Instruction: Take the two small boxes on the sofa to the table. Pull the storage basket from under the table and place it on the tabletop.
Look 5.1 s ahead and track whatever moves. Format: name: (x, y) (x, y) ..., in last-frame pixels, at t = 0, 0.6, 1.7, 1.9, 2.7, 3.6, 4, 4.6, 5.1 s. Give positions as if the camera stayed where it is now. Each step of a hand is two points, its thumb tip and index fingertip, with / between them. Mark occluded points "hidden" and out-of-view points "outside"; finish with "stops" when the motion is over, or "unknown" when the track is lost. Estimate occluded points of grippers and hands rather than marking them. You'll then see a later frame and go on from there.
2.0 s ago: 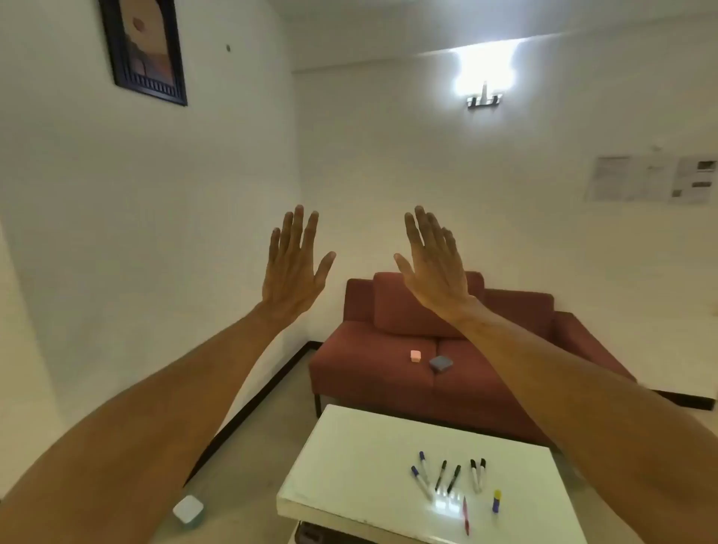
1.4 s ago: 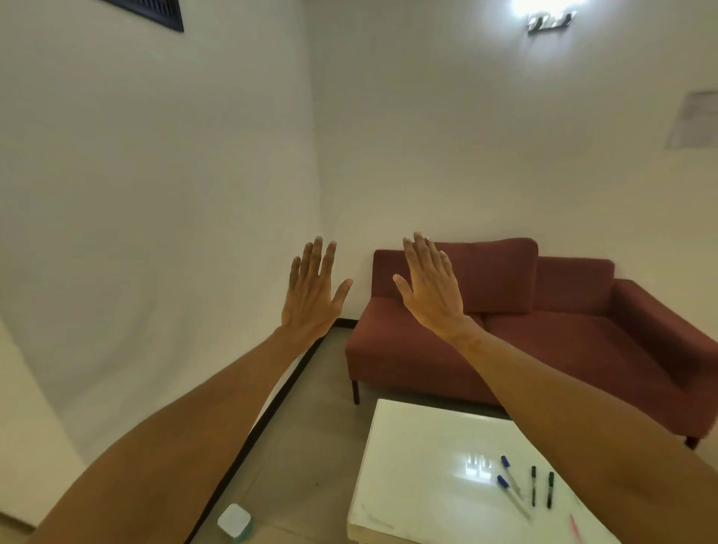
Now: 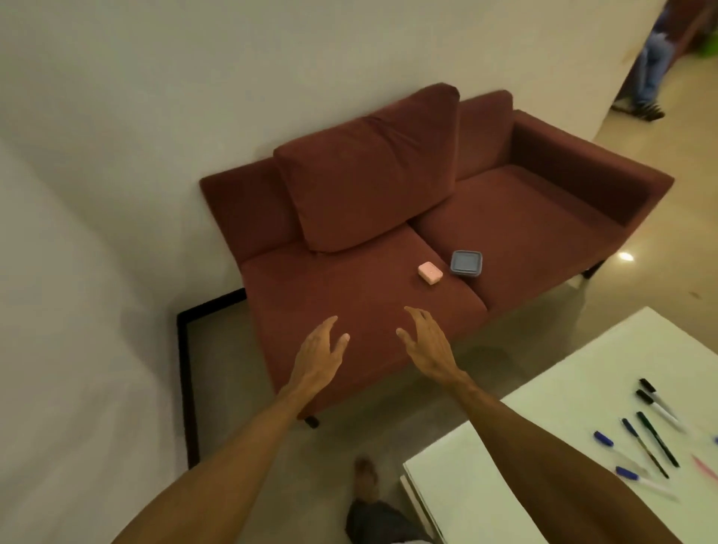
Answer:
small pink box: (430, 273) (430, 273) (433, 271) (447, 277) (527, 409) (536, 415) stops
square blue-gray box: (467, 262) (467, 262) (469, 262) (483, 277) (562, 455) stops
left hand: (347, 337)/(334, 317) (401, 258)/(398, 262) (435, 268)/(427, 265) (449, 277)/(445, 270) (531, 412)/(528, 399) (576, 497)/(580, 485) outside outside outside
right hand: (398, 332)/(406, 310) (446, 262)/(458, 260) (472, 267)/(480, 268) (486, 282)/(495, 284) (563, 466)/(575, 478) outside outside outside outside

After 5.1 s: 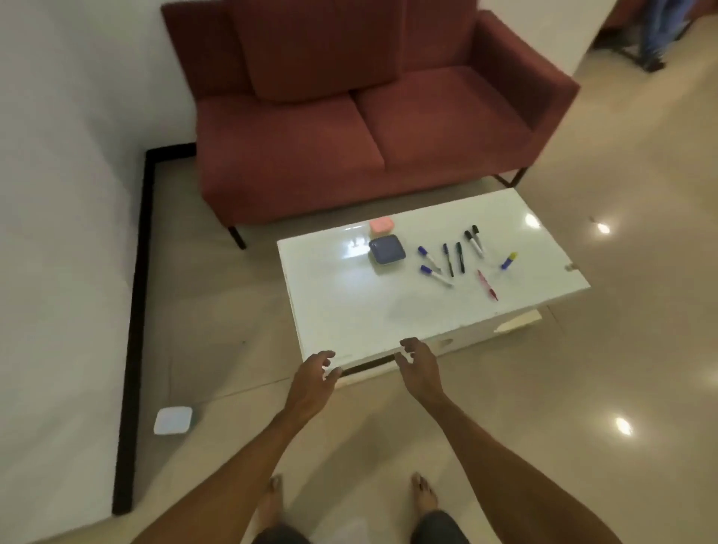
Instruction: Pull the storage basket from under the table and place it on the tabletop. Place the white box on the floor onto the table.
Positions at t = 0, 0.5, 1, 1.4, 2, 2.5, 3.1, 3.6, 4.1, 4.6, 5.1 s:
gray perforated storage basket: (367, 366) (367, 366) (363, 363) (362, 369) (390, 406) (381, 359) (364, 306) (360, 314) stops
brown divided pen holder: hidden hidden (339, 370) (338, 376) (364, 420) (355, 376) (339, 323) stops
white-lidded teal box: (173, 421) (173, 421) (173, 421) (173, 421) (173, 421) (173, 421) (173, 421) (173, 421) (173, 421) (174, 422) (168, 393)
left hand: (340, 369)/(336, 356) (363, 392)/(358, 387) (323, 373)/(321, 373) (328, 386)/(326, 377) (356, 447)/(347, 436) (347, 404)/(336, 392) (331, 356)/(320, 340) (297, 388)/(287, 374) (176, 419)/(167, 414) (159, 426)/(154, 436) (157, 395)/(144, 395)
right hand: (398, 357)/(401, 346) (411, 377)/(411, 374) (393, 351)/(396, 348) (396, 362)/(396, 357) (442, 411)/(438, 406) (442, 371)/(436, 357) (415, 318)/(420, 310) (342, 362)/(335, 350) (210, 393)/(207, 383) (170, 408)/(177, 396) (176, 384)/(169, 379)

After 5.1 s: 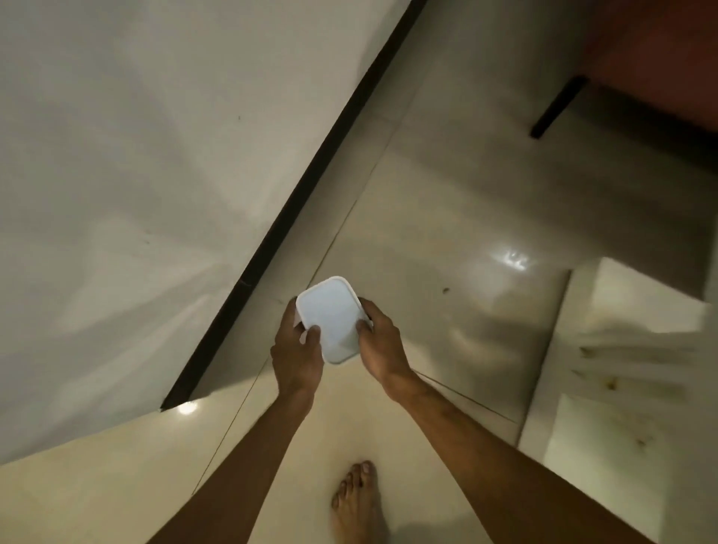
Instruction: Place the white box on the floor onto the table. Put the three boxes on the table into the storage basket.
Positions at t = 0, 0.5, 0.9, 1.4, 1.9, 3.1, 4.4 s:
white-lidded teal box: (333, 320) outside hidden outside outside outside outside
left hand: (324, 324)/(300, 297) outside unknown
right hand: (361, 322)/(351, 300) outside unknown

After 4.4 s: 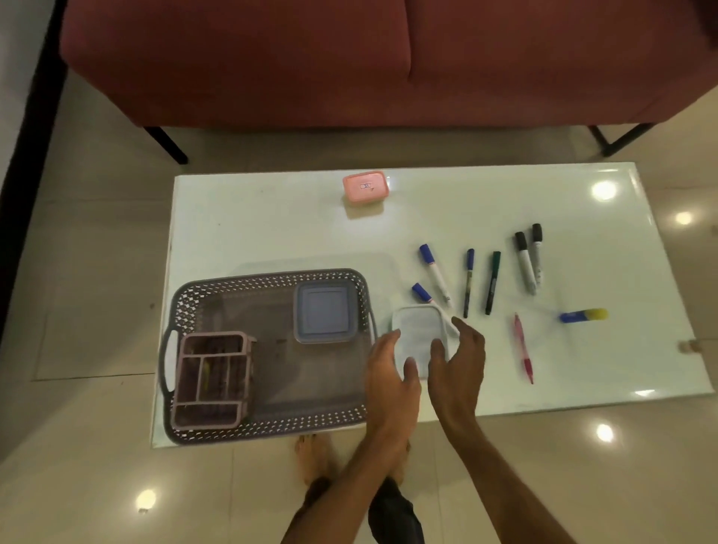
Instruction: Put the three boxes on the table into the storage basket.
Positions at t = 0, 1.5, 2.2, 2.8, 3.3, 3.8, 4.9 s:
small pink box: (366, 187) (366, 187) (366, 187) (366, 187) (296, 216) (231, 308) (222, 307)
white-lidded teal box: (420, 339) (316, 379) (330, 386) stops
left hand: (411, 355)/(399, 327) (306, 402)/(286, 369) (318, 335)/(306, 301) (338, 182)/(328, 186) (273, 217)/(265, 203) (198, 315)/(205, 297) (174, 378)/(165, 343)
right hand: (437, 338)/(454, 321) (341, 392)/(332, 343) (352, 319)/(350, 291) (384, 182)/(393, 174) (321, 215)/(320, 203) (255, 313)/(249, 300) (219, 365)/(239, 331)

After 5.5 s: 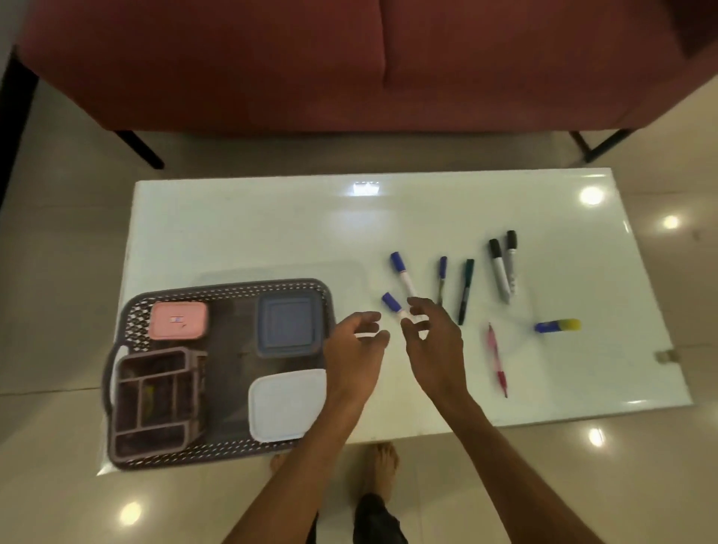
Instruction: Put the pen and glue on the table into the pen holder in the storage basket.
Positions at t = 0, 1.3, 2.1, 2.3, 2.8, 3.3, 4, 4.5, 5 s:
white marker with blue cap: (401, 312) (155, 359) (122, 361) stops
white marker with blue cap: (404, 275) (225, 326) (164, 351) (157, 356) stops
white marker with black cap: (499, 269) (499, 269) (499, 269) (499, 269) (499, 269) (499, 269) (498, 263) (406, 303) (147, 424)
white marker with black cap: (512, 260) (512, 260) (512, 260) (512, 260) (512, 260) (512, 260) (520, 258) (450, 291) (207, 385)
left hand: (384, 331)/(379, 315) (160, 360)/(136, 344) (125, 365)/(108, 358) (114, 368)/(82, 356) (335, 334)/(326, 313) (472, 292)/(467, 279) (512, 268)/(494, 263) (421, 302)/(411, 291) (155, 441)/(127, 423)
right hand: (407, 319)/(411, 300) (224, 350)/(221, 328) (171, 362)/(174, 336) (170, 371)/(174, 333) (369, 331)/(376, 307) (506, 289)/(511, 278) (522, 272)/(525, 269) (449, 299)/(451, 279) (195, 409)/(193, 389)

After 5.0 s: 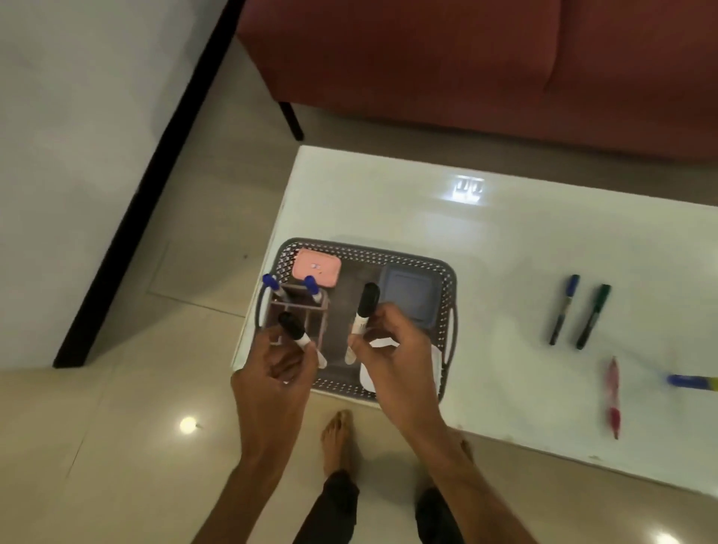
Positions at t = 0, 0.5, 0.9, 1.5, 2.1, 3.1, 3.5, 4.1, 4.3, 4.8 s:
white marker with black cap: (302, 339) (251, 343) (260, 358) (252, 359) (252, 359) (252, 359) (252, 359) hidden hidden hidden
white marker with black cap: (361, 321) (297, 341) (300, 352) stops
slim blue pen: (564, 310) (564, 310) (564, 310) (564, 310) (564, 310) (527, 301) (342, 300) (249, 320) (246, 321) hidden
dark green pen: (593, 316) (593, 316) (593, 316) (593, 316) (593, 316) (562, 310) (401, 304) (274, 304) (268, 310) hidden
left hand: (314, 352)/(299, 331) (258, 350)/(241, 336) (267, 359)/(256, 350) (410, 340)/(398, 313) (596, 328)/(580, 314) (537, 313)/(531, 295) (358, 315)/(349, 295) (257, 325)/(251, 317) (259, 324)/(253, 318) (285, 326)/(258, 301)
right hand: (352, 336)/(355, 320) (285, 356)/(290, 337) (289, 364)/(293, 347) (450, 343)/(459, 326) (625, 371)/(638, 364) (562, 320)/(571, 309) (391, 319)/(394, 303) (270, 320)/(265, 306) (268, 320)/(264, 305) (322, 313)/(322, 297)

